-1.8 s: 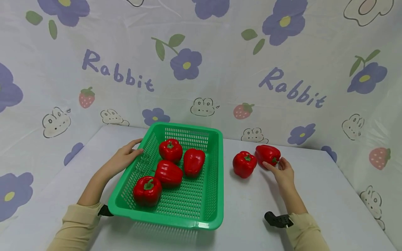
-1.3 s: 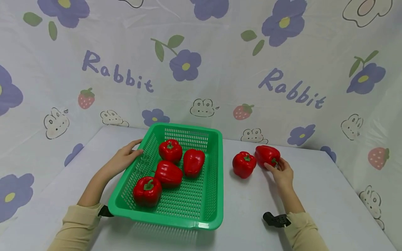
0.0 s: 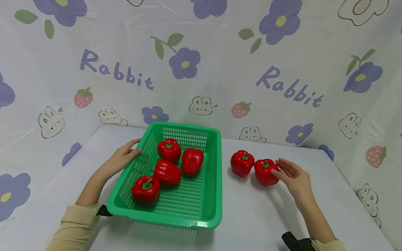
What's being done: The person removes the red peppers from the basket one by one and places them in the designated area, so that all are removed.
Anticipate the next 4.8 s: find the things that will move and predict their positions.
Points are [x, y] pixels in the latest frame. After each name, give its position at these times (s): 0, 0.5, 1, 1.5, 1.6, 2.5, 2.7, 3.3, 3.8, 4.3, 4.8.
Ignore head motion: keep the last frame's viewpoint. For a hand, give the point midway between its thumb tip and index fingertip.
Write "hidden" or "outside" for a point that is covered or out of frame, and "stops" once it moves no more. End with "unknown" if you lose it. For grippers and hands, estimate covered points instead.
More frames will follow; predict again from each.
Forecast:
right hand: [274, 159] [278, 163] [278, 161] [275, 153] [272, 151] [229, 151] [221, 153] [215, 154] [198, 155] [183, 162] [169, 175]

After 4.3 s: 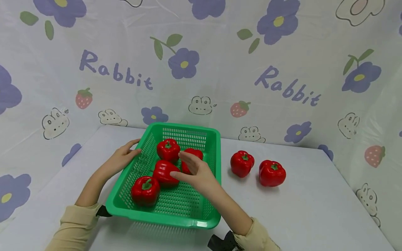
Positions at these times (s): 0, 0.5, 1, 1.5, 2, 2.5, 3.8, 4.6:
red bell pepper: [145, 191] [145, 191] [145, 191] [145, 191] [144, 188] [143, 190] [143, 195] [147, 180]
right hand: [182, 158] [168, 171] [159, 171] [158, 174] [156, 176] [157, 178] [155, 186] [160, 170]

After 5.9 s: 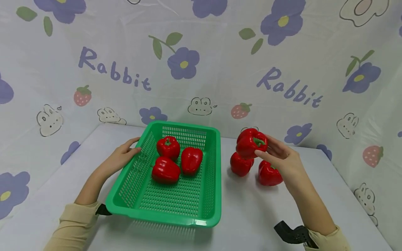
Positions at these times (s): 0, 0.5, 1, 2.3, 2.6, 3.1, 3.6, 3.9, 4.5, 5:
red bell pepper: [251, 144] [291, 152] [300, 166] [296, 174] stops
right hand: [260, 140] [295, 149] [301, 162] [285, 150] [268, 142] [239, 138] [219, 133] [208, 128] [186, 129] [175, 144]

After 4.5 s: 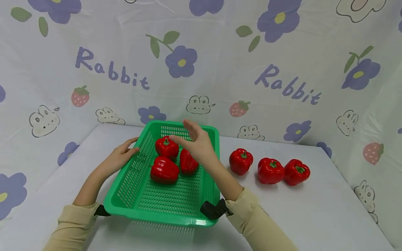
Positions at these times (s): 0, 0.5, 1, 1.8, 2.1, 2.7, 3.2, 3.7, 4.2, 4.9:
red bell pepper: [165, 170] [165, 170] [163, 170] [164, 170] [163, 167] [160, 150] [178, 135] [213, 135] [235, 148] [236, 175]
right hand: [184, 128] [173, 143] [171, 159] [172, 163] [172, 160] [172, 146] [190, 134] [222, 136] [241, 148] [243, 172]

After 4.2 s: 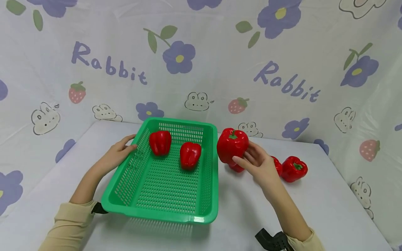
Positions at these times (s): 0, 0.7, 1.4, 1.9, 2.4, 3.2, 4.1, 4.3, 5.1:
red bell pepper: [232, 146] [234, 173] [240, 180] [243, 183] [244, 184] [251, 179] stops
right hand: [239, 146] [241, 169] [246, 175] [247, 178] [248, 174] [244, 152] [221, 131] [214, 128] [197, 128]

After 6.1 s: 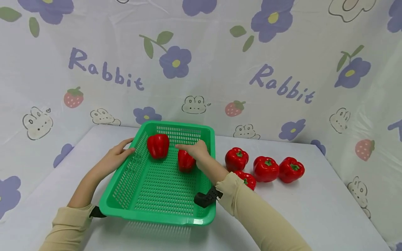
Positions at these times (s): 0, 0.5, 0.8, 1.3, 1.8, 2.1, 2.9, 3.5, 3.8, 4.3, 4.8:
red bell pepper: [186, 160] [186, 158] [187, 158] [186, 160] [183, 156] [183, 150] [204, 153] [241, 166] [261, 174] [277, 184] [275, 188]
right hand: [192, 143] [193, 146] [192, 149] [193, 151] [191, 147] [189, 143] [208, 142] [242, 158] [259, 164] [274, 172] [272, 176]

